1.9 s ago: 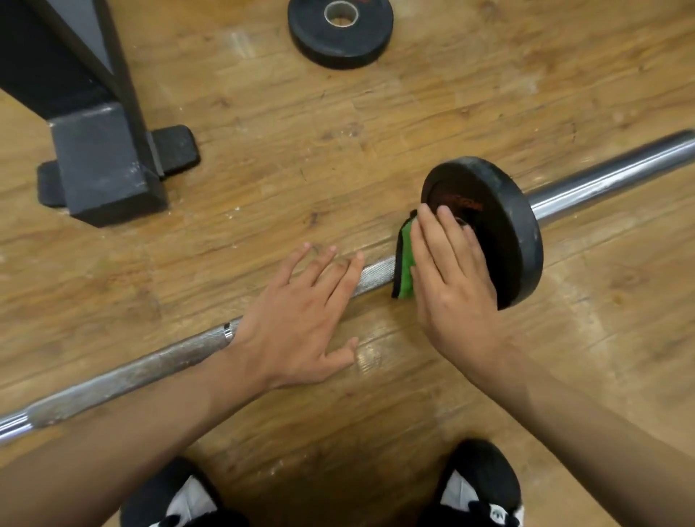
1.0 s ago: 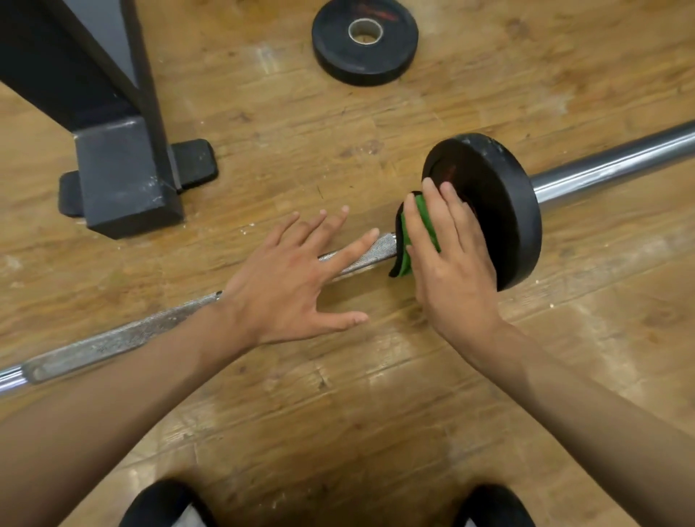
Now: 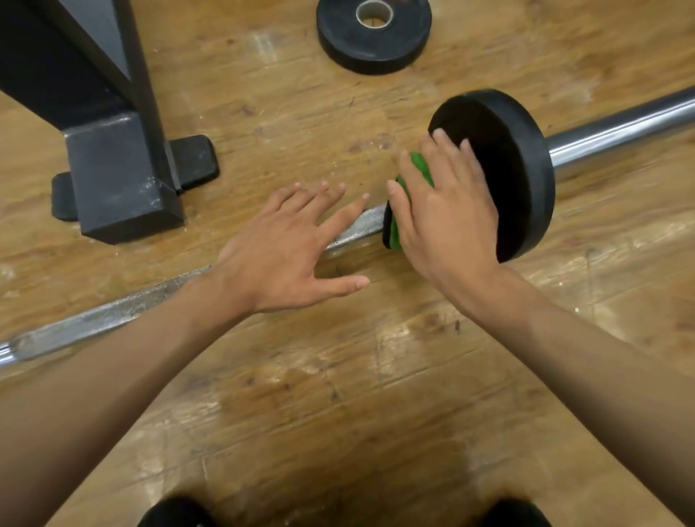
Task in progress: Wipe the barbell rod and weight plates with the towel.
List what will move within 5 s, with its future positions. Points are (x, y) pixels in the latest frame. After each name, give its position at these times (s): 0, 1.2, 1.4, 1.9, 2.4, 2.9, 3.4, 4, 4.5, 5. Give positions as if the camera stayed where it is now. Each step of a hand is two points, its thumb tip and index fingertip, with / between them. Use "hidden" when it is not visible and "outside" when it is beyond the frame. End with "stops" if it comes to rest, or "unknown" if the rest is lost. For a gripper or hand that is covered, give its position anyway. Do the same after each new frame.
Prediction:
green towel with black trim: (410, 196) (459, 285) (446, 303) (428, 282) (415, 259) (363, 263) (367, 267) (390, 257) (390, 261) (404, 260)
steel barbell with black weight plates: (364, 225) (378, 311) (352, 336) (348, 320) (337, 297) (321, 293) (320, 297) (324, 292) (314, 296) (323, 292)
left hand: (369, 276)/(361, 193) (387, 353)/(360, 276) (329, 362)/(299, 295) (317, 346)/(288, 301) (305, 310)/(285, 288) (302, 302)/(278, 288) (303, 304)/(276, 289) (302, 300)/(273, 286) (303, 301)/(272, 289) (299, 306)/(271, 291)
right hand: (400, 175)/(414, 147) (419, 272)/(417, 252) (408, 285)/(403, 267) (400, 283)/(404, 256) (402, 264)/(397, 235) (357, 279)/(348, 237) (377, 275)/(332, 254) (401, 267)/(366, 244) (339, 270)/(375, 232) (380, 265)/(391, 243)

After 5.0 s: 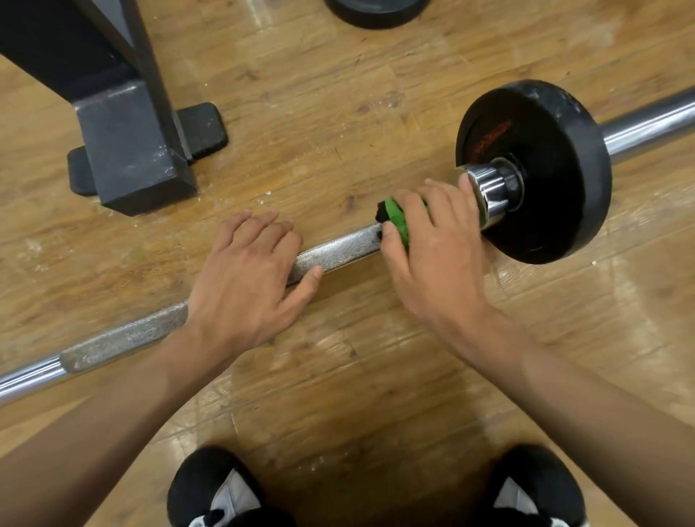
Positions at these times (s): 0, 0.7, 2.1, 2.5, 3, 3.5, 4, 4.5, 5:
green towel with black trim: (418, 215) (391, 232) (323, 272) (410, 249) (376, 303) (378, 326) (381, 331) (399, 302) (382, 238)
steel barbell with black weight plates: (339, 252) (323, 270) (268, 299) (293, 298) (301, 333) (305, 357) (307, 360) (298, 341) (274, 277)
left hand: (316, 265)/(287, 254) (324, 285)/(296, 266) (249, 282)/(221, 279) (256, 299)/(227, 290) (271, 337)/(232, 320) (279, 362)/(237, 332) (284, 371)/(239, 328) (273, 344)/(228, 316) (226, 276)/(201, 266)
right hand: (395, 220)/(404, 200) (353, 247)/(347, 223) (273, 285)/(279, 259) (359, 243)/(369, 232) (328, 309)/(332, 288) (334, 339)/(332, 318) (346, 346)/(343, 319) (354, 313)/(356, 289) (343, 253)/(345, 223)

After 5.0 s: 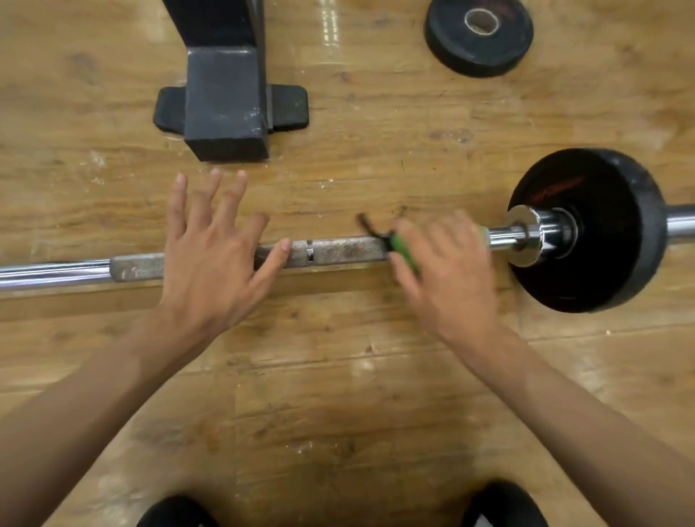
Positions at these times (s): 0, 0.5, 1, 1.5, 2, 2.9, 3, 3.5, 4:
green towel with black trim: (437, 244) (397, 196) (355, 183) (397, 203) (407, 250) (447, 341) (389, 359) (413, 359) (387, 330)
steel barbell with black weight plates: (324, 252) (310, 204) (289, 190) (315, 213) (322, 268) (324, 358) (312, 367) (322, 372) (308, 343)
left hand: (287, 235)/(257, 222) (279, 177)/(265, 171) (277, 161)/(260, 158) (277, 192)/(268, 176) (287, 263)/(270, 226) (282, 365)/(279, 317) (284, 372)/(280, 324) (287, 380)/(281, 335) (291, 340)/(277, 304)
right hand: (397, 247)/(404, 223) (352, 202)/(356, 182) (314, 191)/(321, 163) (347, 205)/(361, 183) (362, 246)/(369, 234) (395, 330)/(407, 317) (334, 368)/(342, 339) (364, 360)/(373, 333) (338, 344)/(343, 309)

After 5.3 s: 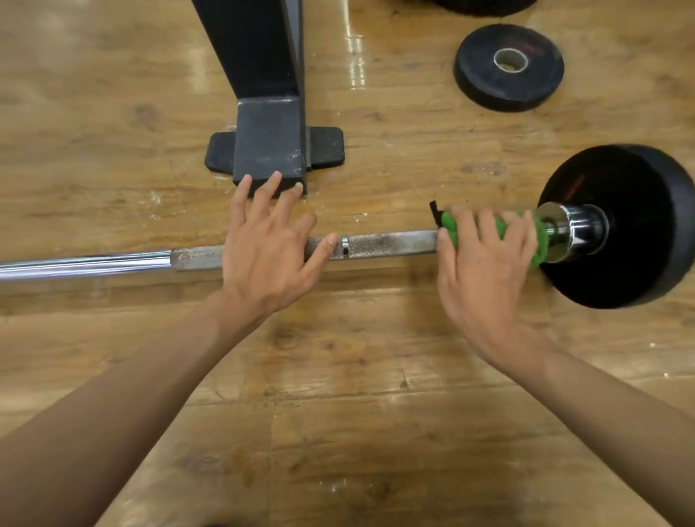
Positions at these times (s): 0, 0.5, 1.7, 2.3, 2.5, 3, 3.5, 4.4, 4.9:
green towel with black trim: (492, 235) (474, 215) (413, 231) (467, 237) (509, 242) (475, 292) (463, 325) (462, 354) (537, 383)
steel barbell with black weight plates: (353, 247) (351, 229) (341, 243) (351, 248) (354, 257) (358, 306) (359, 335) (362, 364) (364, 397)
left hand: (332, 230)/(301, 232) (333, 216)/(306, 213) (327, 230)/(302, 228) (325, 242)/(309, 230) (329, 255)/(312, 233) (328, 300)/(325, 252) (330, 345)/(324, 288) (335, 384)/(331, 325) (332, 425)/(334, 359)
right hand: (446, 228)/(458, 211) (429, 212)/(441, 195) (369, 238)/(376, 213) (425, 237)/(429, 218) (463, 228)/(469, 225) (429, 277)/(435, 274) (419, 317)/(419, 301) (410, 342)/(412, 332) (484, 370)/(488, 365)

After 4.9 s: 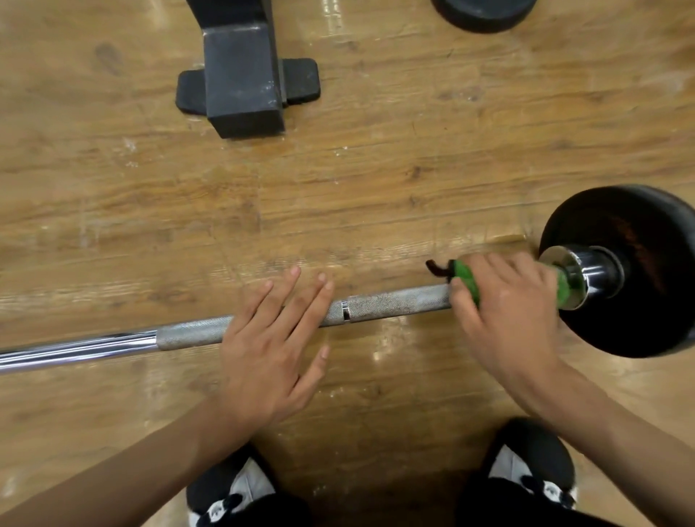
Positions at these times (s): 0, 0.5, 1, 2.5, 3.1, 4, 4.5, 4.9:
green towel with black trim: (508, 283) (533, 310) (516, 287) (371, 161) (354, 161) (307, 183) (275, 235) (247, 287)
steel barbell with black weight plates: (353, 309) (359, 342) (358, 317) (261, 187) (213, 195) (210, 209) (187, 257) (168, 309)
left hand: (326, 333)/(324, 278) (331, 379)/(325, 318) (333, 353)/(323, 286) (209, 172)/(194, 175) (150, 161)/(143, 165) (147, 180)/(146, 185) (149, 234)/(143, 219) (139, 284)/(147, 264)
right hand: (461, 276)/(466, 274) (492, 302)/(498, 305) (477, 282)/(484, 279) (324, 176)/(336, 154) (307, 154)/(328, 156) (259, 179)/(279, 177) (223, 241)/(243, 233) (188, 300)/(212, 277)

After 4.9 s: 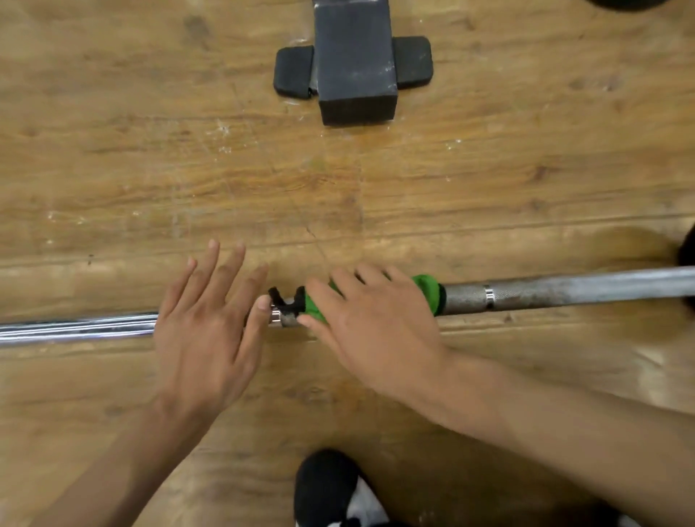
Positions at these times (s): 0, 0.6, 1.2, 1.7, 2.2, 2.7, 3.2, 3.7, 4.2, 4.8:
green towel with black trim: (369, 299) (380, 359) (489, 357) (554, 327) (429, 268) (420, 238) (408, 247) (257, 277) (306, 316) (342, 346)
steel barbell with black weight plates: (282, 316) (280, 367) (312, 367) (325, 337) (276, 293) (235, 266) (188, 271) (169, 292) (188, 329) (202, 357)
left hand: (262, 290)/(255, 264) (249, 338)/(243, 311) (254, 337)/(251, 315) (261, 305)/(251, 298) (248, 245)/(240, 246) (196, 297)/(191, 240) (120, 248)/(125, 208) (128, 266)/(150, 234) (138, 311)/(150, 271) (137, 329)/(127, 296)
right hand: (309, 310)/(328, 283) (320, 378)/(329, 341) (432, 370)/(443, 343) (515, 343)/(505, 307) (380, 298)/(384, 267) (381, 259)/(381, 232) (368, 261)/(390, 243) (210, 299)/(237, 275) (253, 341)/(291, 311) (293, 368)/(302, 316)

